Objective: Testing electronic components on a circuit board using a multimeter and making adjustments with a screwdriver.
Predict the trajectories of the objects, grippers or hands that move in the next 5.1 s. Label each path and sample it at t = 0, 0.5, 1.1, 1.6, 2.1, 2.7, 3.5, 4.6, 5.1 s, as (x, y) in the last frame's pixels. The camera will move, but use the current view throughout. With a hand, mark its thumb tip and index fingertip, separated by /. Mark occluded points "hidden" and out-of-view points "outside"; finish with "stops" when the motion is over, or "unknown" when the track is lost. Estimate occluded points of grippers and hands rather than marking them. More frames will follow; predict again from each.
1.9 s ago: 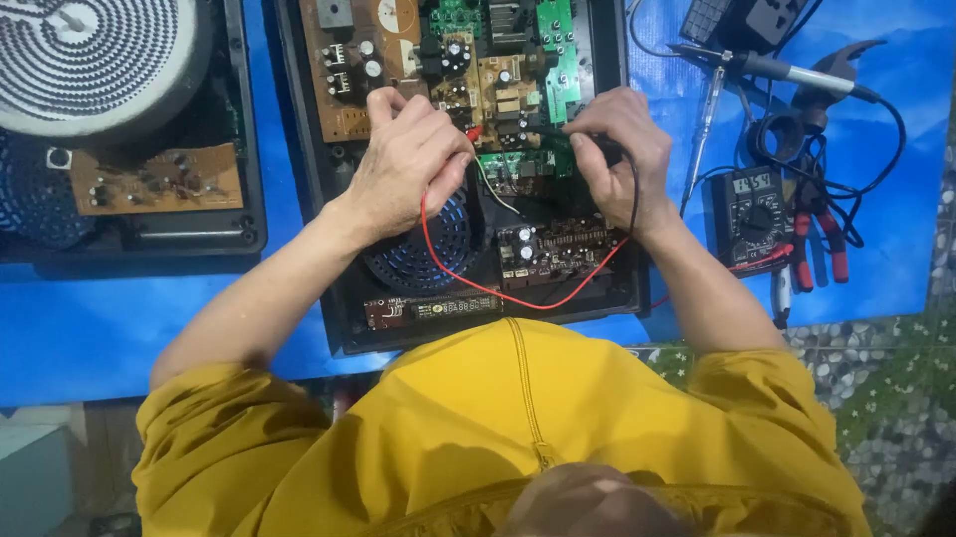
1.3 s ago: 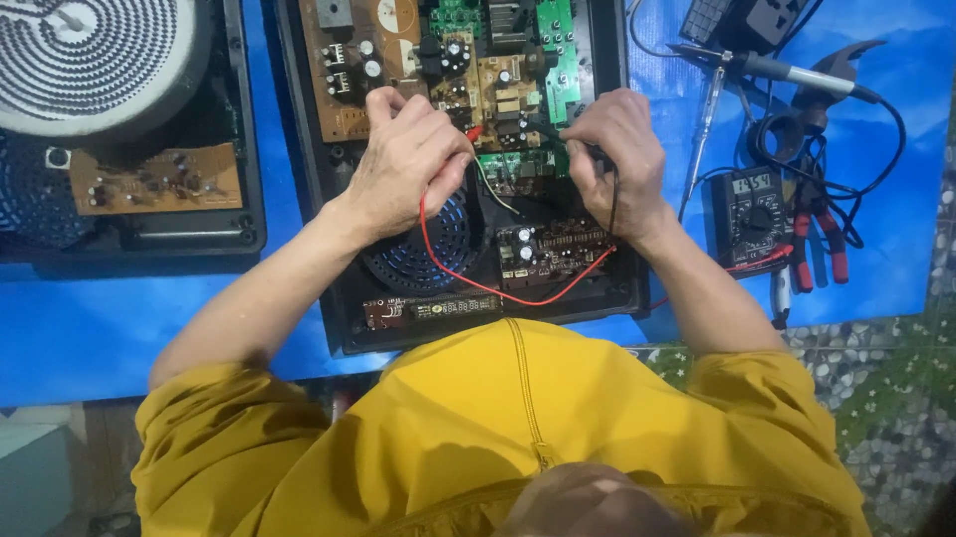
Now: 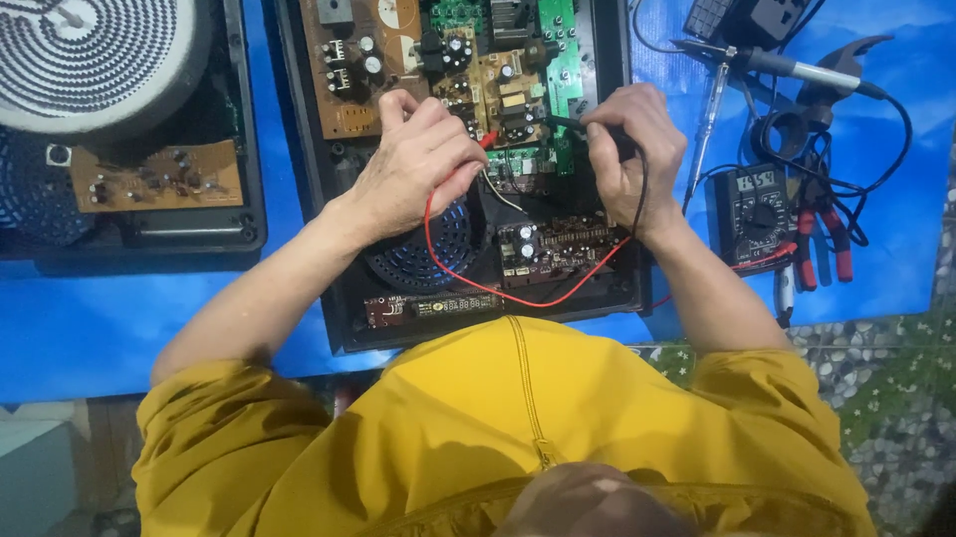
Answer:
red multimeter probe: (487, 140) (483, 138) (474, 117) (475, 117) (472, 132) (479, 147) stops
black multimeter probe: (575, 124) (584, 122) (577, 82) (570, 81) (571, 113) (556, 137) stops
left hand: (482, 153)/(477, 159) (478, 150)/(472, 159) (468, 142)/(465, 142) (466, 137)/(465, 141) (467, 150)/(462, 157) (468, 159)/(465, 167) (465, 157)/(465, 167) (468, 152)/(463, 165) (473, 156)/(466, 169)
right hand: (594, 122)/(587, 133) (604, 121)/(595, 128) (591, 88)/(593, 89) (589, 86)/(575, 83) (589, 112)/(578, 114) (563, 138)/(561, 142) stops

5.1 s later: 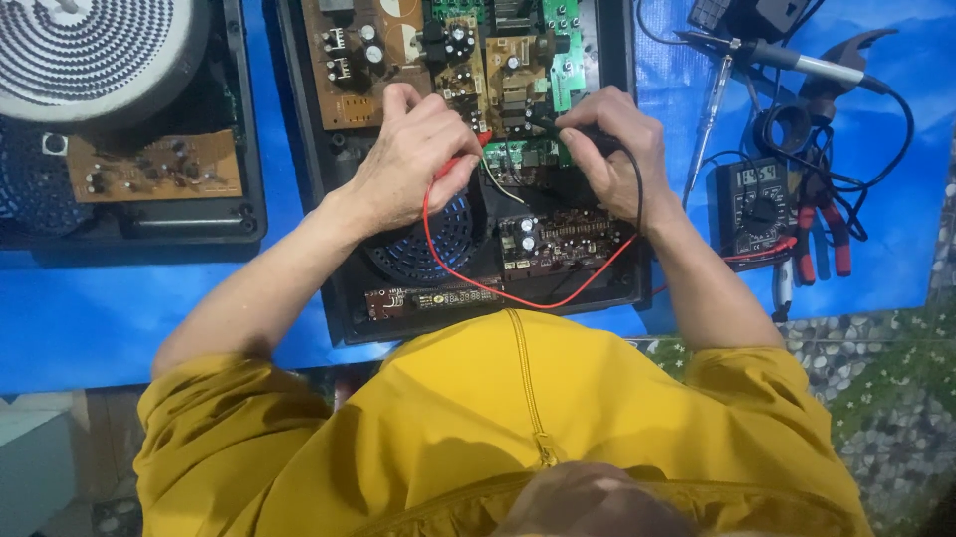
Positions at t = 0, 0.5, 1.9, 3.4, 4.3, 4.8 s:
red multimeter probe: (482, 139) (483, 139) (482, 125) (446, 117) (457, 131) (453, 124)
left hand: (476, 147)/(468, 160) (474, 150)/(469, 161) (478, 143)/(472, 145) (435, 118)/(429, 130) (445, 133)/(441, 145) (441, 127)/(436, 143)
right hand: (563, 130)/(561, 129) (570, 126)/(566, 127) (575, 129)/(571, 130) (586, 117)/(578, 124) stops

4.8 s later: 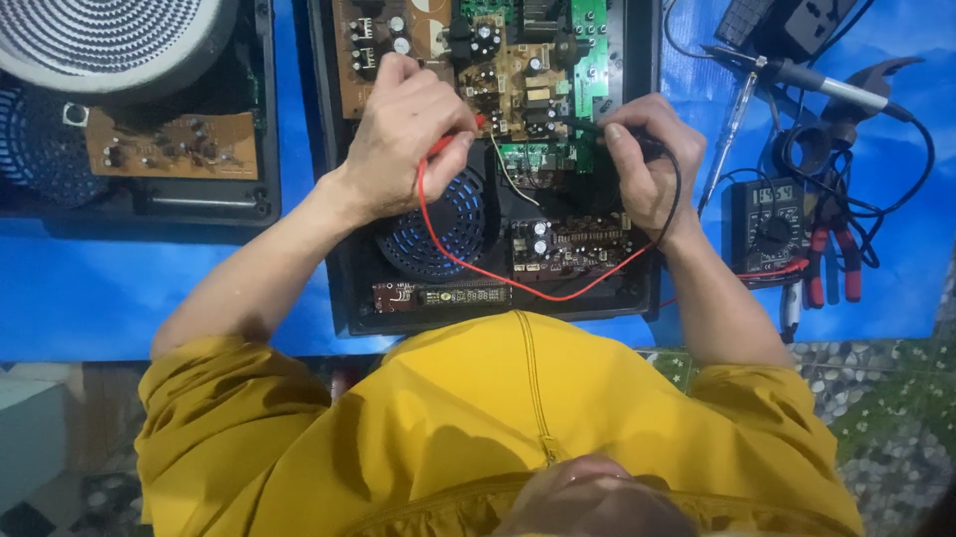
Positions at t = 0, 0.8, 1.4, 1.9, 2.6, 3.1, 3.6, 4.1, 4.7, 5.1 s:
red multimeter probe: (478, 122) (503, 139) (505, 139) (506, 130) stops
black multimeter probe: (593, 125) (591, 129) (583, 127) (580, 129) (581, 128) (579, 127) (580, 126) (581, 130) (575, 133) (572, 139)
left hand: (466, 124)/(459, 140) (493, 148)/(487, 155) (494, 148)/(486, 155) (500, 140)/(493, 145) (499, 140)/(491, 148) (496, 138)/(491, 144) (494, 141)/(490, 145) (497, 138)/(494, 145) (497, 146)/(498, 139) (498, 146)/(494, 135)
right hand: (610, 125)/(603, 130) (608, 127)/(601, 132) (593, 132)/(590, 132) (591, 132)/(588, 133) (591, 131)/(589, 134) (590, 132)/(587, 132) (590, 131)/(587, 133) (592, 132)/(590, 135) (586, 140)/(583, 136) (580, 144)/(573, 145)

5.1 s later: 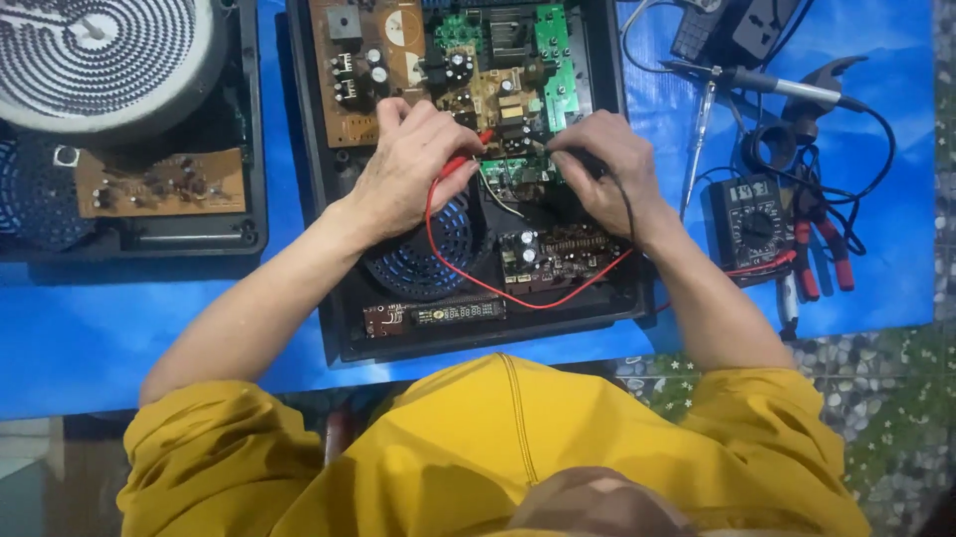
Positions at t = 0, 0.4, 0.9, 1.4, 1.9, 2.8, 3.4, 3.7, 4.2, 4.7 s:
black multimeter probe: (548, 148) (548, 147) (574, 123) (565, 124) (582, 111) (558, 103) (555, 102) (549, 105) stops
right hand: (556, 152)/(550, 153) (560, 154)/(553, 150) (583, 132)/(582, 125) (569, 132)/(565, 129) (599, 123)/(588, 114) (566, 113)/(556, 102) (567, 110)/(557, 100) (555, 116)/(546, 103) stops

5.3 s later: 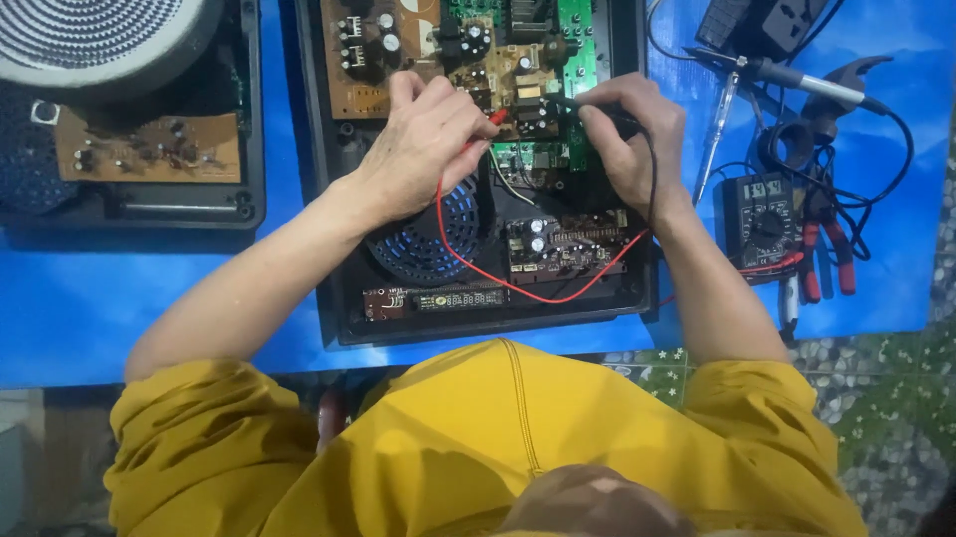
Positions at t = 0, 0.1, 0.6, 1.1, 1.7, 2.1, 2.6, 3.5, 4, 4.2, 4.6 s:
red multimeter probe: (496, 118) (496, 117) (498, 118) (498, 118) (501, 134) (505, 142) (503, 144) (506, 147) stops
black multimeter probe: (574, 103) (572, 104) (584, 110) (573, 120) (575, 126) (566, 140) (559, 144) (570, 140) (566, 143) stops
left hand: (486, 136)/(486, 132) (487, 135)/(485, 131) (484, 141)/(482, 134) (485, 140)/(485, 133) (495, 145)/(483, 149) (498, 155)/(492, 157) (495, 155)/(491, 157) (499, 159)/(490, 159) stops
right hand: (585, 109)/(579, 106) (578, 113)/(580, 106) (595, 117)/(593, 115) (581, 126)/(581, 126) (587, 132)/(585, 133) (571, 142)/(570, 144) (560, 142)/(562, 149) (575, 144)/(574, 145) (573, 144)/(571, 149) (564, 145)/(563, 147) (567, 143)/(564, 145)

